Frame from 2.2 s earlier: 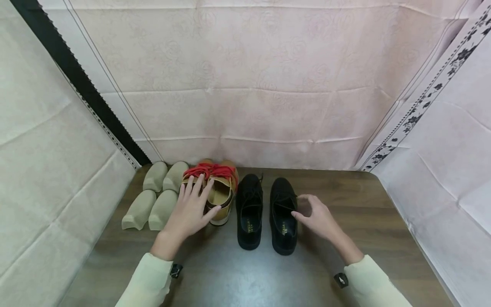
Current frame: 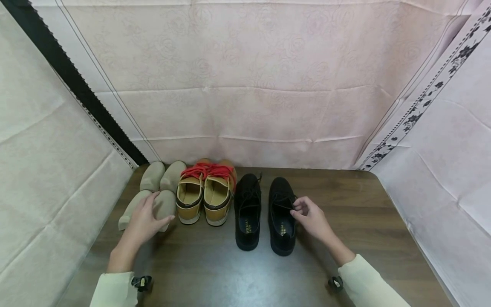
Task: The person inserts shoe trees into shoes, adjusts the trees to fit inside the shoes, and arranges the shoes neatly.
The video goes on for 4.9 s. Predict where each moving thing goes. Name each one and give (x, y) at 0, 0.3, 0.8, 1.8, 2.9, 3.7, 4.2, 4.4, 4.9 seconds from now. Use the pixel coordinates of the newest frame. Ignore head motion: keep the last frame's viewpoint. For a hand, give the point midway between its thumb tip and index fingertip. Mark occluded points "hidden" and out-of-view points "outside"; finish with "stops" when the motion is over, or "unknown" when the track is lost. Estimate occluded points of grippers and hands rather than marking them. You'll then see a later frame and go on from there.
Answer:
beige shoe tree: (165, 207) (164, 208) (164, 208) (163, 204) (165, 186) (199, 184) (222, 188) (231, 192) (255, 204)
left hand: (164, 203) (162, 208) (158, 212) (155, 210) (154, 195) (188, 193) (211, 197) (221, 200) (244, 211)

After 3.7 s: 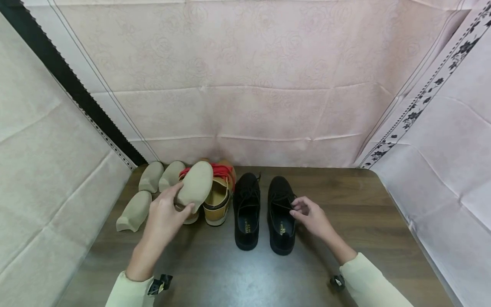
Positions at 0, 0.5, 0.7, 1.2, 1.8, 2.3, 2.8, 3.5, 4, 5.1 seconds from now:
beige shoe tree: (195, 186) (218, 189) (227, 194) (251, 206) (268, 222) (276, 228) (281, 227) (282, 226) (281, 227) (282, 221)
left hand: (186, 193) (209, 197) (219, 201) (242, 211) (260, 224) (269, 230) (276, 229) (281, 227) (278, 227) (280, 219)

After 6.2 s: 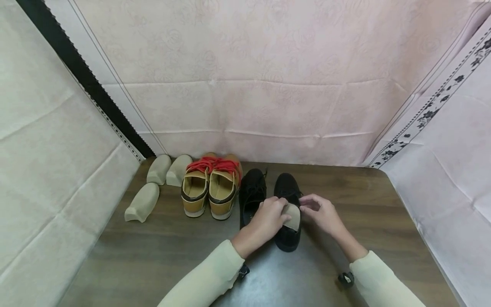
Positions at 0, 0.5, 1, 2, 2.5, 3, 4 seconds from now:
left hand: (289, 211) (291, 211) (289, 210) (286, 199) (285, 197) (285, 199) (291, 202)

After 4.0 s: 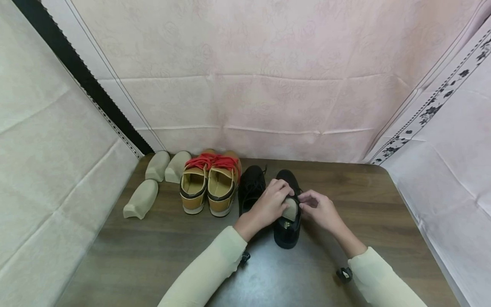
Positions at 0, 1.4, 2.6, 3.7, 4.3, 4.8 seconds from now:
left hand: (290, 200) (289, 196) (273, 185) (244, 188) (237, 189) (236, 190)
right hand: (298, 202) (300, 200) (296, 202) (291, 212) (296, 214) (301, 214)

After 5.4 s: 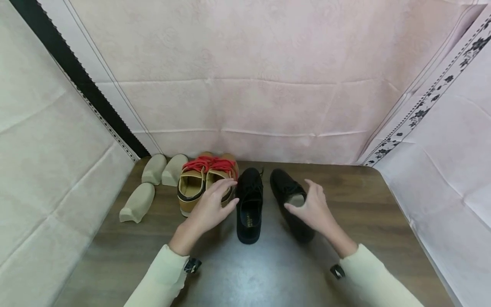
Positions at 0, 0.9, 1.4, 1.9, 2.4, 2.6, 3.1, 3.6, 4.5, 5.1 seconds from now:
beige shoe tree: (295, 200) hidden hidden hidden hidden hidden (331, 190) stops
black lace-up shoe: (292, 205) (312, 203) (325, 198) (327, 195) stops
left hand: (237, 192) (231, 195) (222, 198) (219, 199) (216, 201) (214, 201) (199, 197) (186, 192) (153, 191) (137, 196)
right hand: (294, 193) (307, 187) (322, 181) (325, 178) (323, 177) (319, 175) (293, 181) (270, 193) (260, 199) (260, 197)

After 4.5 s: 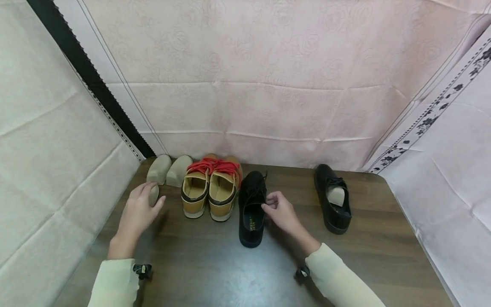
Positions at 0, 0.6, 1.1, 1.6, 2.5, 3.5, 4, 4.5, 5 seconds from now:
beige shoe tree: (152, 195) (145, 199) (145, 199) (145, 199) (149, 184) (188, 180) (206, 186) (219, 192) (233, 204)
left hand: (157, 191) (141, 196) (138, 204) (136, 206) (141, 192) (178, 189) (194, 194) (207, 200) (222, 210)

